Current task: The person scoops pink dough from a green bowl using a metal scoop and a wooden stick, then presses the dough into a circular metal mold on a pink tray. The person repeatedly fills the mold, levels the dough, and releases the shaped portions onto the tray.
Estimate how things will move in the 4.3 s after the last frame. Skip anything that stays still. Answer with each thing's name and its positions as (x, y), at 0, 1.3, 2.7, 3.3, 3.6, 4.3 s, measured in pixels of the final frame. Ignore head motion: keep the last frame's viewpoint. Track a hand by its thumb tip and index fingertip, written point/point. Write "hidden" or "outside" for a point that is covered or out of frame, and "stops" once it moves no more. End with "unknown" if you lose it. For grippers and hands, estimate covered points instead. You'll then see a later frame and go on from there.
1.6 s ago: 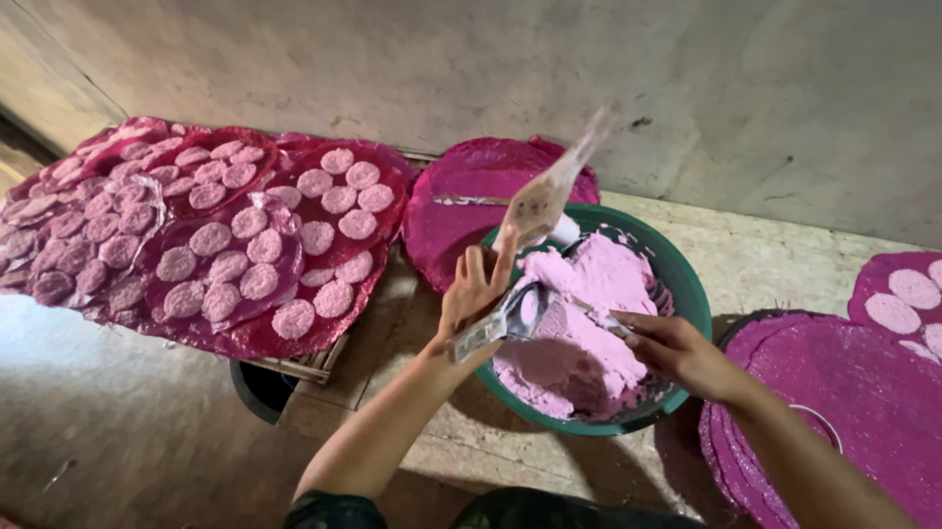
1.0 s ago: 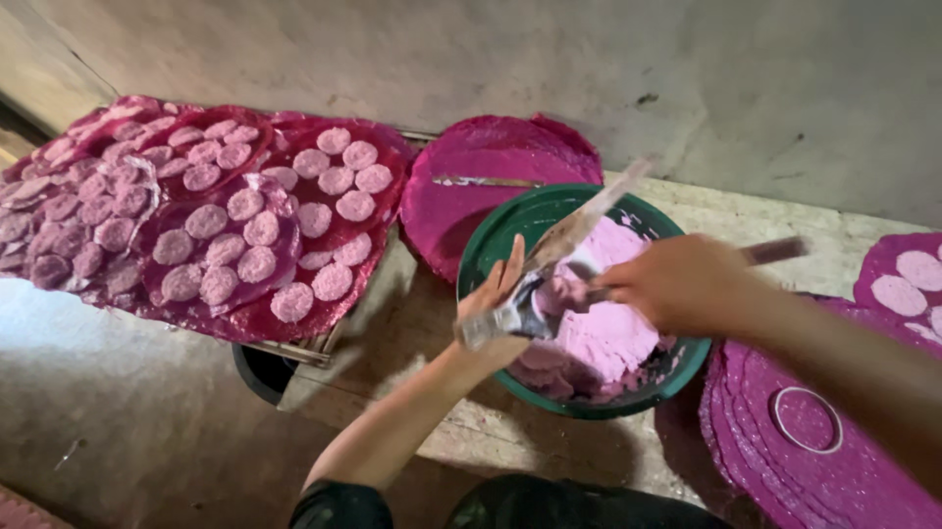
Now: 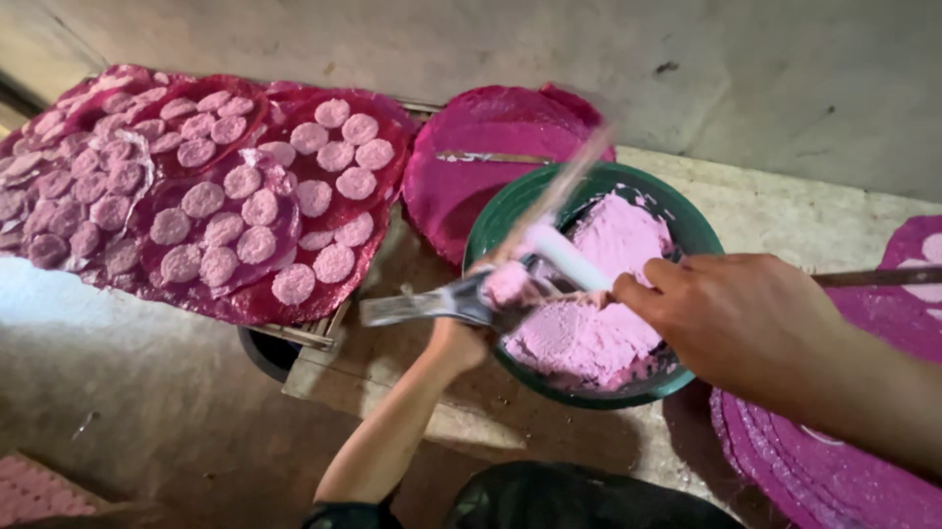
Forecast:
dough press with wooden handles and brass barrel: (493, 287) (485, 248) (445, 226) (814, 468) outside outside
wooden-handled dough spatula: (721, 287) (561, 337) (619, 290) (602, 318) stops
round pink mesh tray: (846, 404) (846, 404) (846, 404) (846, 404) (846, 404) (863, 420)
left hand: (509, 295)/(500, 264) (508, 264)/(489, 225) (471, 265)/(465, 249) (722, 485)/(749, 443) outside (817, 416)/(771, 382)
right hand: (691, 327)/(661, 307) (580, 370)/(570, 335) (637, 320)/(622, 276) outside outside outside

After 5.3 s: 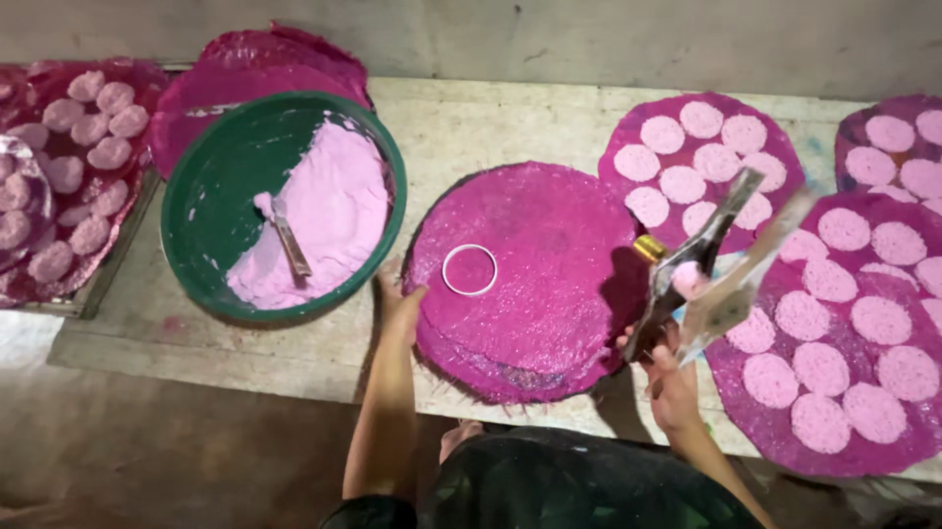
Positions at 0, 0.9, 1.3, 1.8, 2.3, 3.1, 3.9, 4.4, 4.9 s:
dough press with wooden handles and brass barrel: (695, 279) (715, 275) (545, 320) (519, 287) (531, 295) (521, 284) (610, 272) (651, 269) (535, 281)
circular ring mold: (469, 269) (503, 298) (504, 323) (504, 323) (504, 323) (504, 323) (509, 327) (484, 280) (477, 280)
round pink mesh tray: (527, 279) (560, 291) stops
left hand: (426, 289)/(408, 264) (482, 298)/(474, 288) (415, 245)/(482, 214) (398, 249)/(419, 238) (421, 252)/(440, 252) (403, 239)/(431, 237) (513, 357)/(489, 280) (497, 316)/(471, 253) (426, 238)/(470, 211)
right hand: (659, 352)/(651, 318) (689, 351)/(671, 309) (627, 333)/(590, 376) (567, 284)/(589, 333) (567, 295)/(594, 329) (562, 292)/(573, 305) (671, 306)/(629, 302) (695, 304)/(644, 295) (600, 300)/(587, 345)

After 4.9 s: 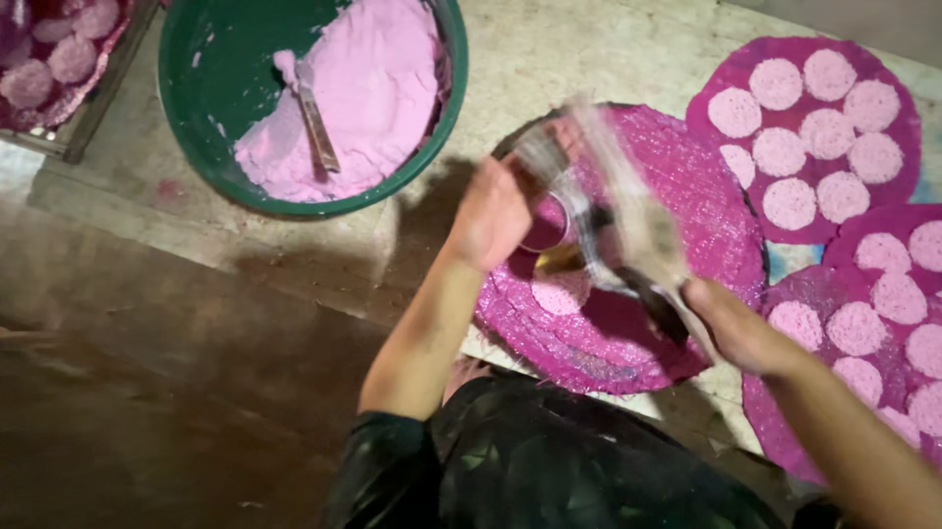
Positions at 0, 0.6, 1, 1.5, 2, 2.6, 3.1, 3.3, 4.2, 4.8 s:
dough press with wooden handles and brass barrel: (621, 247) (538, 198) (559, 173) (573, 185) (573, 171) (629, 152) (775, 227) (827, 257) (472, 499) (303, 407)
circular ring mold: (540, 222) (540, 222) (540, 222) (540, 222) (540, 222) (540, 222) (543, 211) (570, 170) (594, 150) (594, 150)
left hand: (507, 172)/(562, 140) (401, 127)/(433, 149) (429, 100)/(456, 124) (448, 114)/(473, 134) (454, 88)/(479, 110) (497, 219)/(481, 163) (544, 257)/(550, 160) (569, 225)/(586, 114) (446, 517)/(503, 482) (197, 464)/(309, 464)
right hand: (690, 283)/(651, 323) (580, 201)/(611, 250) (601, 176)/(616, 196) (616, 183)/(637, 229) (618, 169)/(627, 191) (676, 184)/(647, 221) (806, 294)/(728, 297) (837, 348)/(762, 310) outside (493, 337)/(476, 327)

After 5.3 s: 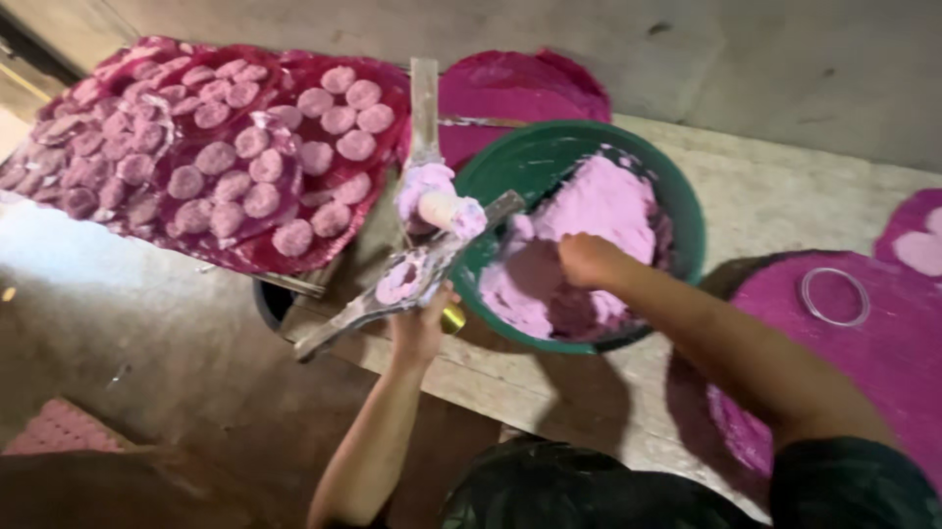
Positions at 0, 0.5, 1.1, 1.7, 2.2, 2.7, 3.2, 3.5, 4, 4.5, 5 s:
dough press with wooden handles and brass barrel: (419, 250) (429, 218) (410, 184) (468, 212) (484, 231) (476, 233) (428, 171) (451, 178) (484, 222) (467, 225) (432, 188)
wooden-handled dough spatula: (552, 242) (531, 223) (564, 234) (598, 230) (591, 238) (597, 252) (502, 267) (517, 241) (603, 245) (638, 239) (548, 231)
left hand: (444, 286)/(443, 271) (448, 234)/(446, 234) (425, 190)/(408, 169) (471, 218)/(479, 210) (483, 237)/(495, 230) (479, 236)/(485, 215) (446, 188)/(419, 138) (475, 204)/(454, 153) (490, 236)/(492, 196) (469, 234)/(478, 217) (436, 188)/(430, 156)
right hand: (561, 279)/(568, 254) (525, 223)/(525, 227) (580, 241)/(559, 231) (536, 230)/(514, 212) (520, 240)/(512, 224) (515, 251)/(509, 234) (504, 276)/(499, 243) (513, 250)/(512, 221) (540, 247)/(540, 249) (529, 240)/(519, 220) (524, 228)/(518, 195)

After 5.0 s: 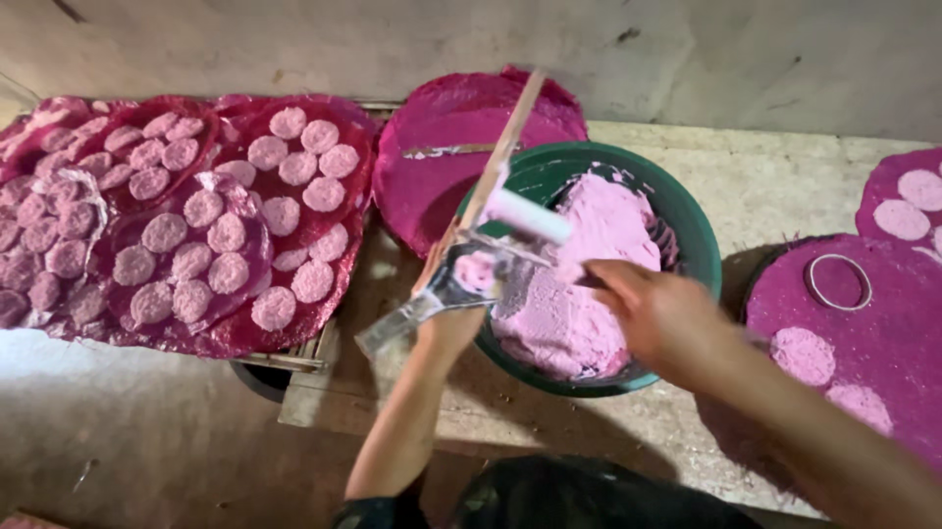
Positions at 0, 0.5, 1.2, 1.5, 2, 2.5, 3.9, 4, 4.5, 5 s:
dough press with wooden handles and brass barrel: (474, 257) (487, 237) (472, 255) (471, 234) (668, 330) (873, 452) outside outside outside outside
wooden-handled dough spatula: (592, 281) (547, 287) (604, 217) (575, 255) (577, 276) stops
circular ring mold: (839, 282) (839, 282) (839, 282) (839, 282) (839, 282) (839, 282) (839, 282) (839, 282) (872, 359) (888, 362)
round pink mesh tray: (861, 360) (861, 360) (861, 360) (861, 360) (861, 360) (861, 360) outside stops
left hand: (482, 259)/(463, 221) (505, 264)/(489, 216) (456, 315)/(463, 280) (480, 287)/(481, 249) (620, 378)/(638, 351) (853, 498)/(864, 458) (818, 388)/(781, 318) (839, 387)/(844, 336) (874, 405)/(880, 386) (922, 281)/outside
right hand: (603, 302)/(586, 263) (555, 301)/(552, 271) (637, 241)/(611, 201) (598, 275)/(580, 247) (813, 296)/(759, 217) outside outside outside outside outside

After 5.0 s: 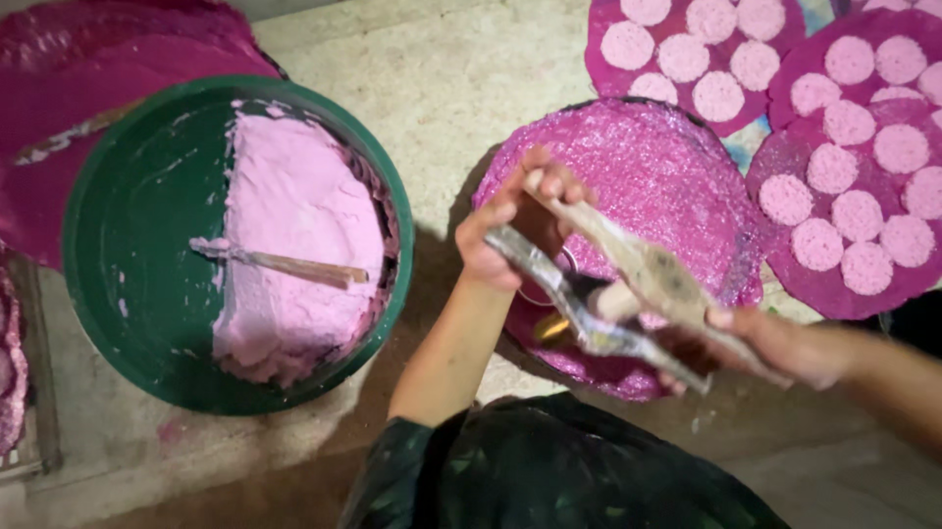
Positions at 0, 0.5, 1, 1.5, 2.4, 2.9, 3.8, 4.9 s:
dough press with wooden handles and brass barrel: (626, 294) (569, 256) (569, 231) (587, 243) (703, 227) (800, 228) (545, 180) (560, 168)
circular ring mold: (545, 276) (545, 276) (545, 276) (545, 276) (545, 276) (547, 197) (538, 208) (538, 208)
left hand: (499, 213)/(541, 165) (426, 182)/(448, 172) (437, 149)/(463, 147) (461, 162)/(480, 159) (536, 300)/(531, 206) (547, 236)/(532, 148) (415, 104)/(433, 118) (451, 102)/(461, 120)
right hand: (693, 307)/(648, 346) (625, 267)/(638, 327) (615, 252)/(624, 281) (628, 246)/(652, 305) (773, 298)/(693, 260) (864, 319)/(744, 269) (589, 181)/(598, 218) (602, 168)/(618, 200)

